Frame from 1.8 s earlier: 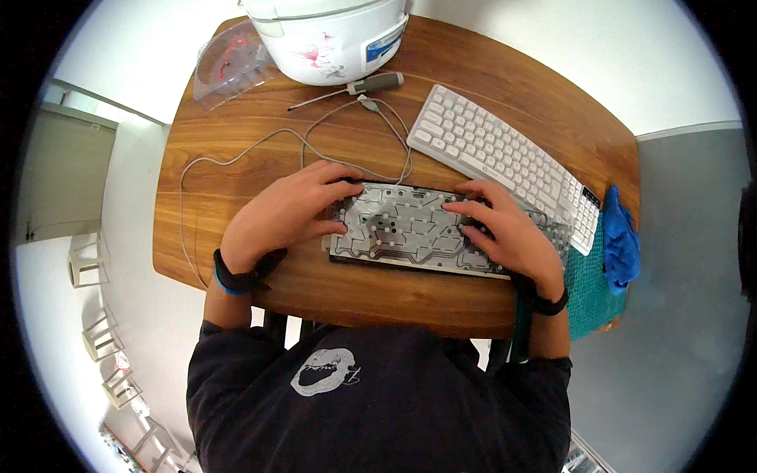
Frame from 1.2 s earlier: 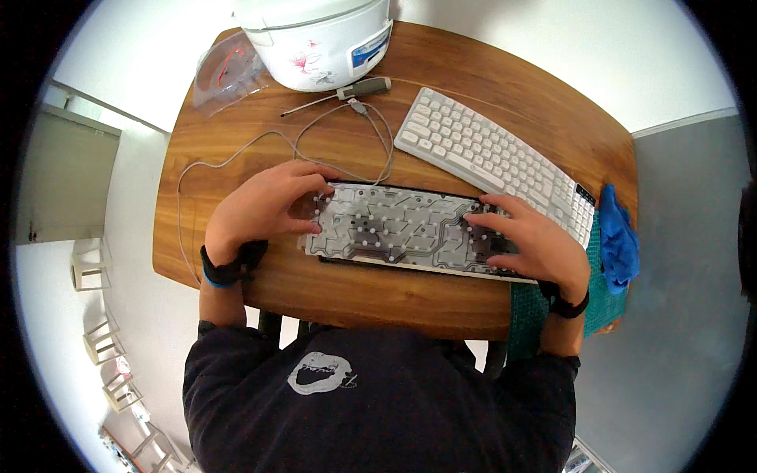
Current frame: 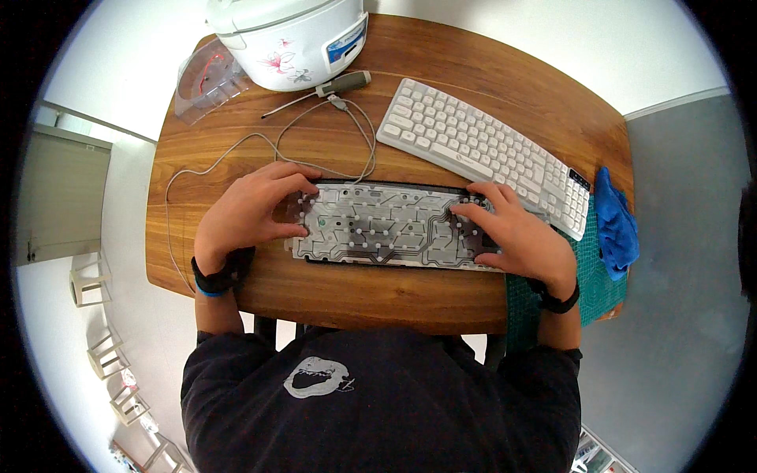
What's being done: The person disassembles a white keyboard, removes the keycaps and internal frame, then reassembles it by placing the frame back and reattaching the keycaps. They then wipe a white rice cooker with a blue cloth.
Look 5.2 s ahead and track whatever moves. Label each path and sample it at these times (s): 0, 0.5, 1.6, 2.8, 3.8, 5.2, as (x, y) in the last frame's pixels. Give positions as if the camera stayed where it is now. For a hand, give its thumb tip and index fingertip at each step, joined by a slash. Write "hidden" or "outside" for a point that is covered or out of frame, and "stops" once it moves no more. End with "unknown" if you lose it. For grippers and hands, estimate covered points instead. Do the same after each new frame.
keyboard base with circuit membrane sheets: (416, 226) (416, 225) (415, 225) (416, 223) (418, 223) (401, 229)
grey USB cable: (254, 135) (254, 135) (254, 135) (266, 170) (284, 225) (269, 256)
left hand: (303, 233)/(311, 193) (303, 232)/(311, 193) (300, 232)/(310, 191) (292, 253)/(283, 149) (328, 175)/(355, 162) (319, 174)/(321, 164)
right hand: (482, 259)/(455, 209) (482, 261)/(453, 208) (506, 234)/(489, 189) (500, 235)/(485, 189) (500, 235)/(484, 189) (407, 218)/(397, 173)

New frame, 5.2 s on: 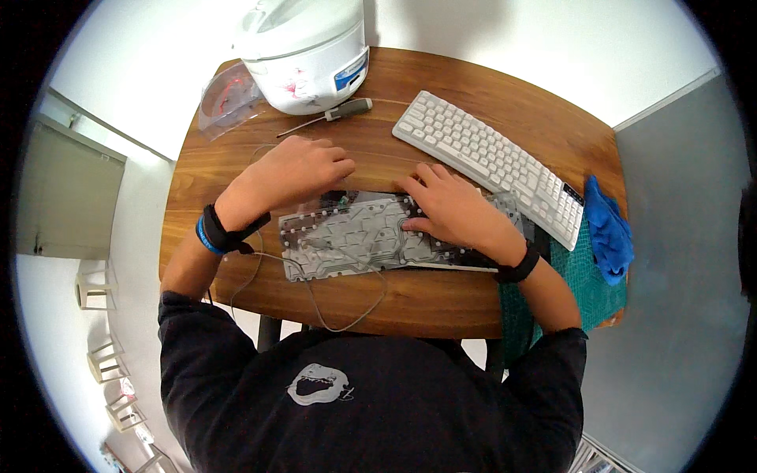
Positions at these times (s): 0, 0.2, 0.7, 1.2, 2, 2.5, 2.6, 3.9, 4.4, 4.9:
keyboard base with circuit membrane sheets: (406, 234) (412, 232) (408, 232) (420, 231) (423, 233) (419, 232) (419, 232) (424, 245) (421, 249) (425, 232)
grey USB cable: (282, 258) (278, 261) (278, 260) (262, 216) (303, 265) (288, 258) stops
left hand: (332, 182)/(334, 173) (321, 180)/(322, 172) (332, 185)/(331, 176) (327, 264)/(344, 250) (349, 232)/(354, 222) (352, 241)/(373, 197) (351, 241)/(374, 193) (354, 257)/(367, 206) (349, 264)/(361, 214) (342, 234)/(366, 190)
right hand: (412, 225)/(402, 183) (422, 223)/(412, 183) (421, 220)/(415, 190) (437, 222)/(424, 192) (438, 224)/(422, 194) (436, 221)/(421, 192) (435, 220)/(420, 192) (439, 253)/(418, 209) (441, 258)/(415, 209) (493, 206)/(488, 151)

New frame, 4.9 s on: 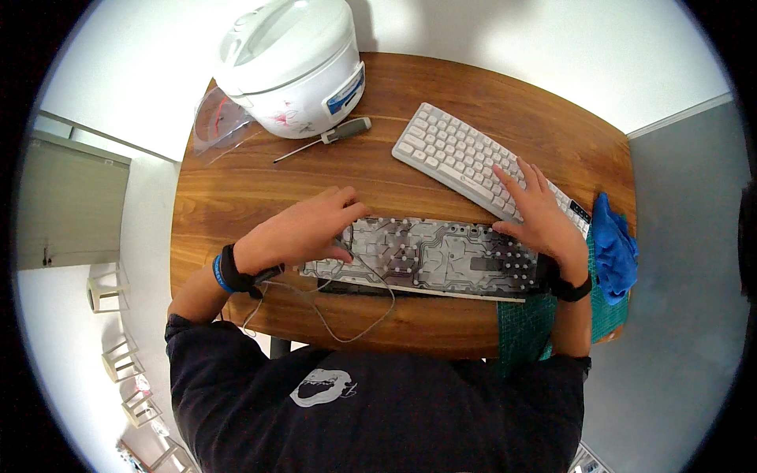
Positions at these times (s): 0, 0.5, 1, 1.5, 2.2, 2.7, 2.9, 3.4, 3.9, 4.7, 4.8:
white keyboard top with keys: (496, 173) (495, 173) (491, 173) (491, 172) (491, 173) (496, 201) (498, 205) (494, 208) (496, 207) (525, 200) (524, 201)
keyboard base with circuit membrane sheets: (426, 257) (423, 255) (418, 259) (419, 258) (413, 264) (414, 260) (413, 260) (413, 257) (412, 259) stops
grey USB cable: (282, 284) (262, 239) (257, 243) (255, 244) (240, 243) (235, 208) (231, 200) stops
left hand: (344, 259)/(366, 215) (350, 288)/(374, 268) (353, 293)/(380, 286) (362, 293)/(372, 287) (318, 255)/(326, 245) (318, 250)/(327, 235) (325, 260)/(333, 249) (321, 262)/(334, 251) (324, 261)/(331, 253) (322, 258)/(322, 251) (321, 259)/(322, 252)
right hand: (498, 225)/(494, 169) (507, 219)/(503, 159) (509, 215)/(501, 157) (508, 211)/(504, 149) (507, 214)/(506, 146) (488, 228)/(508, 158) (478, 225)/(507, 164) (516, 199)/(463, 210) (511, 206)/(469, 217) (534, 191)/(523, 191) (536, 189)/(526, 187)

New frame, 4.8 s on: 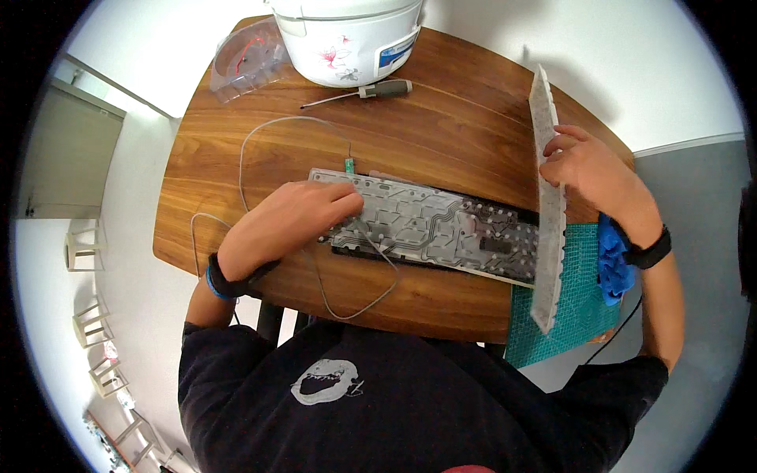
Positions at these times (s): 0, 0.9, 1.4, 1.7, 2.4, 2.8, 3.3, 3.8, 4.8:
white keyboard top with keys: (551, 189) (485, 185) (509, 194) (572, 202) (543, 175) (521, 190) (441, 216) (419, 224) (413, 224)
keyboard base with circuit membrane sheets: (435, 227) (428, 250) (428, 242) (430, 227) (427, 228) (428, 247) (556, 233) stops
grey USB cable: (250, 135) (250, 135) (250, 135) (250, 135) (250, 135) (250, 135) (250, 135) (249, 132) (327, 119)
left hand: (339, 218)/(342, 210) (332, 251)/(346, 237) (340, 245)/(346, 236) (339, 246)/(344, 237) (337, 243)/(344, 233) (337, 246)/(350, 237) (313, 292)/(332, 282) (327, 238)/(342, 222) (309, 148)/(323, 109)
right hand: (561, 180)/(554, 177) (526, 152)/(524, 154) (537, 165)/(532, 157) (591, 170)/(588, 165) (596, 160)/(589, 153) (584, 172)/(579, 155) (471, 187)/(469, 179) (426, 197)/(428, 181) (432, 234)/(419, 218)

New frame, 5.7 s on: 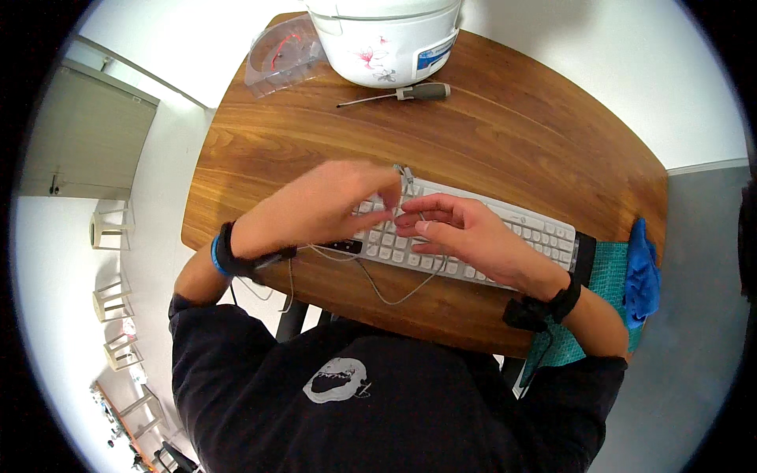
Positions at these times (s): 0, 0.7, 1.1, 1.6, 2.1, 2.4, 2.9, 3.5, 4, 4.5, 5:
white keyboard top with keys: (447, 234) (447, 234) (448, 236) (450, 239) (455, 243) (457, 243) (402, 218) (292, 184) (285, 179) stops
keyboard base with circuit membrane sheets: (584, 257) (584, 257) (584, 257) (584, 257) (578, 254) (575, 261) (502, 290) (391, 246) (399, 200) (405, 194) (405, 194)
grey USB cable: (361, 260) (361, 226) (360, 233) (399, 298) (378, 291) (378, 291) (333, 283) (273, 266) (202, 251) stops
white rice cooker: (384, 35) (384, 35) (384, 35) (384, 35) (384, 35) (384, 35) (384, 35) (384, 35) (384, 35) (384, 35) (379, 14)
left hand: (383, 219)/(393, 199) (369, 222)/(382, 174) (372, 228)/(379, 180) (372, 213)/(377, 167) (350, 193)/(348, 177) (357, 234)/(362, 184) (293, 216)/(310, 156) (215, 196)/(224, 143) (202, 194)/(218, 142) (255, 142)/(261, 85) outside
right hand: (415, 226)/(398, 212) (400, 238)/(377, 213) (414, 244)/(399, 219) (525, 260)/(526, 215) (558, 257)/(582, 228) (553, 264)/(579, 235) (513, 256)/(533, 209) (404, 212)/(420, 155) (384, 200)/(394, 147) (457, 148)/(468, 113) (410, 95)/(425, 67)

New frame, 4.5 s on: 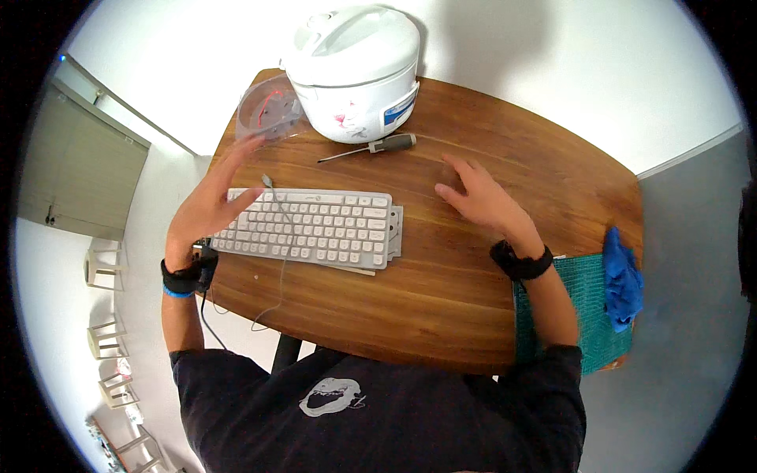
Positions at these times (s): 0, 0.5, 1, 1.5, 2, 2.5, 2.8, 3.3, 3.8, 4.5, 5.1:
grey-handled screwdriver: (377, 145) (384, 148) (437, 164) (500, 173) (500, 173) (500, 173) hidden hidden hidden hidden hidden
white rice cooker: (352, 74) (363, 75) (376, 80) (397, 105) (419, 117) (446, 122) (463, 126) (464, 128) (460, 137) stops
blue cloth: (622, 280) (622, 280) (622, 280) (622, 280) (612, 262) (576, 148) (539, 96) (534, 143) (542, 109) (557, 143) (544, 147)
left hand: (259, 191)/(263, 139) (325, 56)/(309, 45) (365, 71)/(320, 58) (418, 134)/(403, 86) (388, 82)/(389, 57) (420, 75)/(409, 43) (437, 91)/(427, 54) (429, 90)/(423, 56) (419, 86)/(433, 56) (421, 84)/(436, 54) (419, 79)/(429, 52)
right hand: (438, 188)/(446, 155) (393, 143)/(405, 115) (443, 165)/(442, 149) (525, 161)/(529, 146) (606, 257)/(617, 249) (609, 143)/(618, 120) (549, 77)/(531, 70) (544, 81)/(523, 94) (530, 94)/(505, 73) (562, 87)/(544, 76) (527, 98)/(519, 74)

